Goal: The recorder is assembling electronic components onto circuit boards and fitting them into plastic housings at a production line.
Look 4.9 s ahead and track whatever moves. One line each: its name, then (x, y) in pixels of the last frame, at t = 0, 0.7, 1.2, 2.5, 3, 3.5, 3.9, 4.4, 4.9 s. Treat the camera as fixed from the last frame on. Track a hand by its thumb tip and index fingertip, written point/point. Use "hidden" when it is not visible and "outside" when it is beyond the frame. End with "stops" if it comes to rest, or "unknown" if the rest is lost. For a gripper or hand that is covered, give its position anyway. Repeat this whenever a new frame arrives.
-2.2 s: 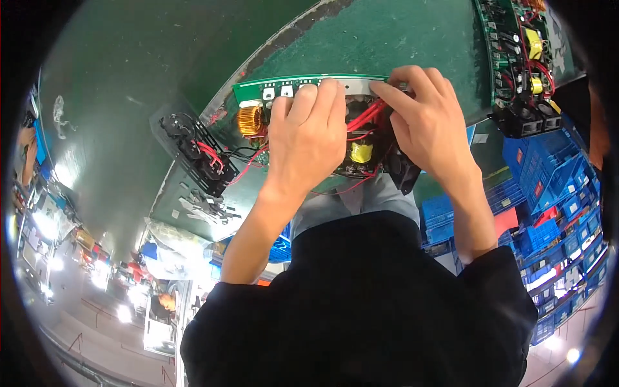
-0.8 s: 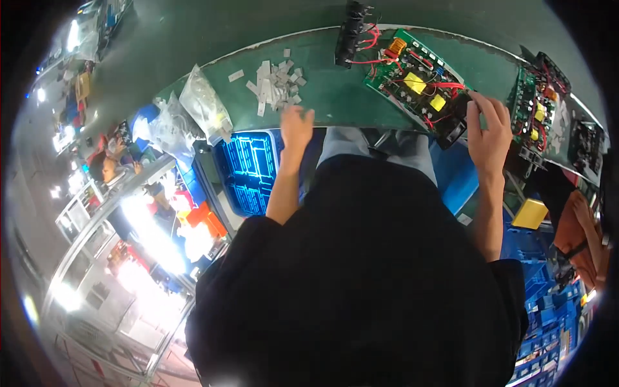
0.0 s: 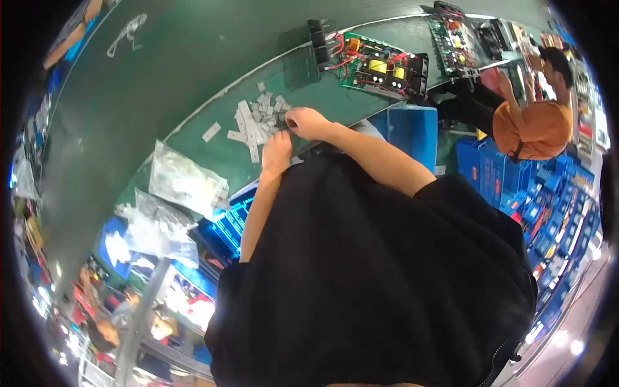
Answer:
small gray insulating pad: (288, 122) (391, 71) (369, 39) stops
small gray insulating pad: hidden (268, 132) (295, 114) (358, 60) (384, 43) (378, 46) (379, 46) (378, 40) (378, 40)
left hand: (291, 141)/(289, 133) (266, 121)/(269, 120) (303, 108)/(299, 111) (362, 66)/(364, 67) (286, 106)/(283, 107) (275, 129)/(272, 130) (279, 129)/(277, 130) (285, 136)/(272, 135) (267, 134)/(266, 133)
right hand: (295, 127)/(292, 121) (395, 75)/(393, 72) (377, 39)/(376, 37) (375, 70)/(367, 56) (388, 42)/(387, 40) (388, 46)/(382, 40) (389, 51)/(379, 45) (324, 93)/(322, 87) (297, 103)/(299, 99)

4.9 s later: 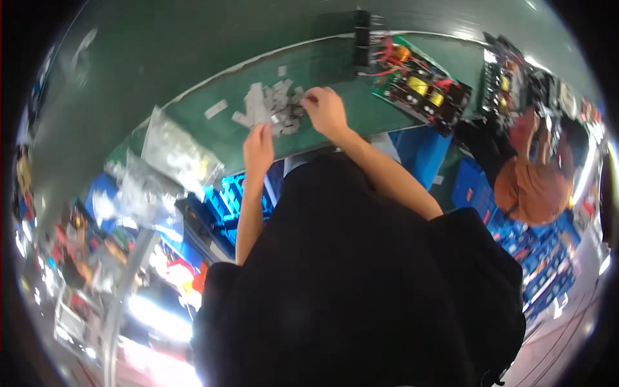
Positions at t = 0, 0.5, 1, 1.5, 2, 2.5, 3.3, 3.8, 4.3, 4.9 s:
small gray insulating pad: (303, 100) (434, 78) (419, 62) (422, 61) (425, 58) (425, 58) (425, 58) (425, 58) (425, 58) hidden
small gray insulating pad: (270, 124) (275, 122) (299, 115) (299, 110) (398, 88) (437, 65) (427, 66) (425, 64) (426, 63) hidden
left hand: (270, 127)/(269, 124) (274, 124)/(273, 118) (302, 114)/(299, 109) (301, 111)/(299, 106) (397, 88)/(393, 87) (364, 88)/(359, 85) (298, 110)/(296, 110) (298, 115)/(295, 115) (275, 144)/(272, 142) (234, 189)/(233, 188)
right hand: (309, 100)/(313, 95) (439, 82)/(438, 78) (424, 64)/(422, 61) (431, 72)/(425, 60) (409, 93)/(403, 91) (443, 67)/(442, 64) (437, 80)/(431, 68) (431, 75)/(426, 64) (431, 74)/(427, 62) (462, 83)/(476, 88)

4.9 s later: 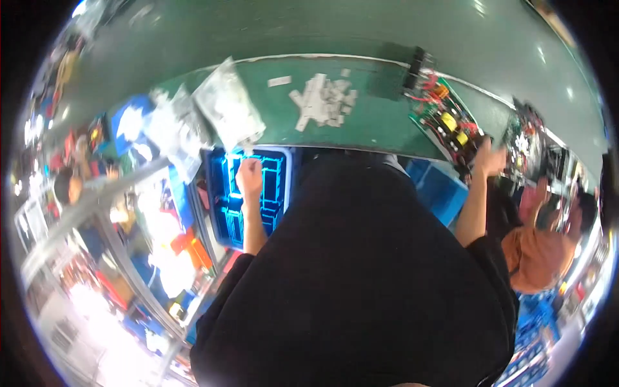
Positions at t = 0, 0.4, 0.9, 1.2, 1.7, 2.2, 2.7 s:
green circuit board assembly with wired black end panels: (451, 121) (451, 121) (453, 124) (446, 121) (444, 120) (460, 112) (464, 102)
left hand: (260, 160)/(258, 160) (263, 161)/(258, 158) (281, 137)/(282, 139) (286, 137)/(287, 139) (320, 162)/(316, 165) (245, 244)/(245, 249) (273, 230)/(271, 230)
right hand: (489, 136)/(500, 144) (460, 184)/(464, 182) (476, 163)/(466, 167) (466, 142)/(460, 148) (464, 143)/(461, 145) (485, 138)/(481, 136) (495, 126)/(491, 123)

